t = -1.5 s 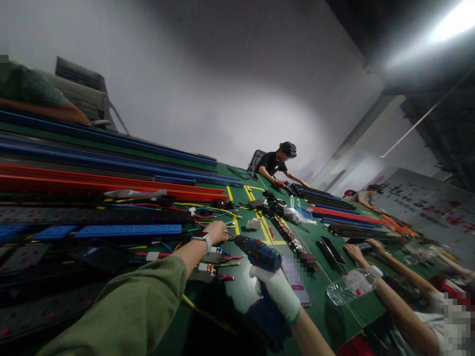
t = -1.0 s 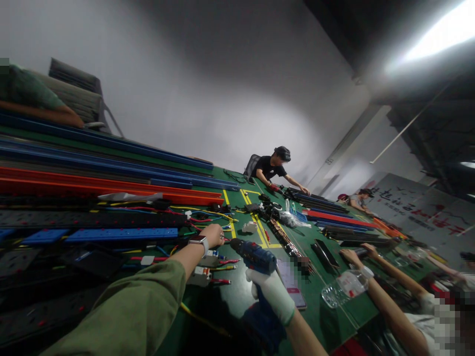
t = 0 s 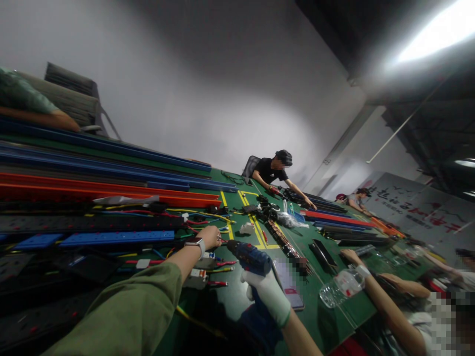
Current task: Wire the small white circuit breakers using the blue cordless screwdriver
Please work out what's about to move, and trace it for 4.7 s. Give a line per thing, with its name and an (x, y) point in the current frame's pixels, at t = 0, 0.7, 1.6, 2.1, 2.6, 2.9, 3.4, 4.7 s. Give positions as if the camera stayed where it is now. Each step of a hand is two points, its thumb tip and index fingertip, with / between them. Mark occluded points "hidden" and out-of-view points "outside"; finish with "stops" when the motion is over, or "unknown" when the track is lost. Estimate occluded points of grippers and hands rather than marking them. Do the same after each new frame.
blue cordless screwdriver: (253, 260) (253, 260) (253, 260) (253, 261) (252, 260) (252, 260) (253, 260) (282, 234)

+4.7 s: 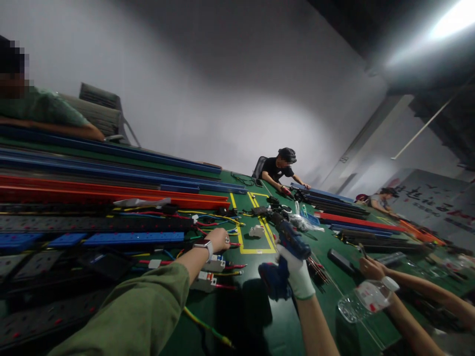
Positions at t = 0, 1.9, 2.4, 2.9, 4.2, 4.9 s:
blue cordless screwdriver: (292, 240) (287, 228) stops
small white circuit breaker: (255, 231) (250, 229) (233, 220) (226, 220) (222, 220) (221, 224)
left hand: (227, 246)/(228, 246) (230, 250)/(229, 247) (230, 251)/(228, 237) (215, 219)/(216, 219) (215, 224)/(216, 228) (217, 223)/(217, 227)
right hand: (278, 246)/(277, 245) (251, 227)/(253, 227) (237, 221)/(235, 218) (232, 223)/(228, 222) (229, 223)/(223, 219) (229, 227)/(223, 224)

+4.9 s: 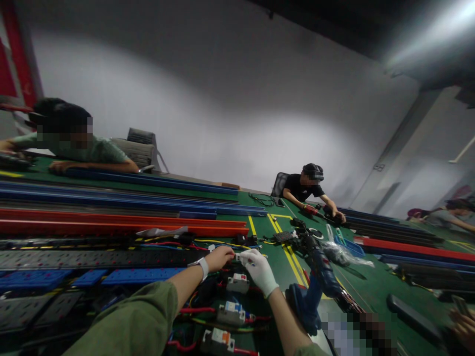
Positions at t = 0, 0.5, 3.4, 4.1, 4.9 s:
blue cordless screwdriver: (319, 267) (319, 267) (270, 281) (270, 284) (269, 280)
right hand: (247, 262)/(240, 258) (244, 261)/(238, 258) (263, 298)/(266, 287) (264, 301)/(265, 294) (262, 298)/(264, 290)

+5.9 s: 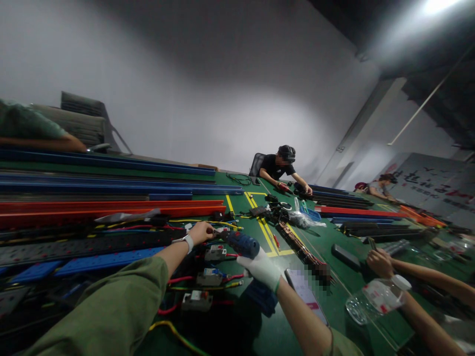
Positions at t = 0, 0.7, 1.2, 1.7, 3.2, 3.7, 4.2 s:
blue cordless screwdriver: (244, 245) (243, 246) (243, 246) (243, 246) (244, 246) (267, 234) (277, 227)
right hand: (237, 259)/(239, 253) (238, 260)/(240, 256) (238, 259)/(240, 255) (237, 258)/(240, 254) (238, 259)/(240, 256) (256, 240)/(256, 240) (269, 227)/(267, 231)

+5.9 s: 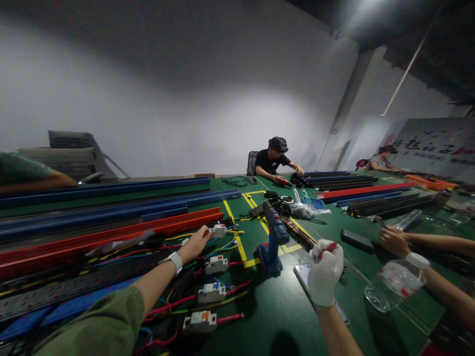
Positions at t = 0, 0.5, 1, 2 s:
small white circuit breaker: (218, 230) (217, 236) (216, 237) (216, 240)
short red wire: (328, 249) (230, 233) (228, 238) hidden
left hand: (212, 232)/(209, 236) (212, 236)/(208, 240) (216, 245)/(214, 241) (217, 248)/(214, 240)
right hand: (320, 245)/(311, 243) (225, 235)/(227, 234) (218, 237)/(219, 234) unknown

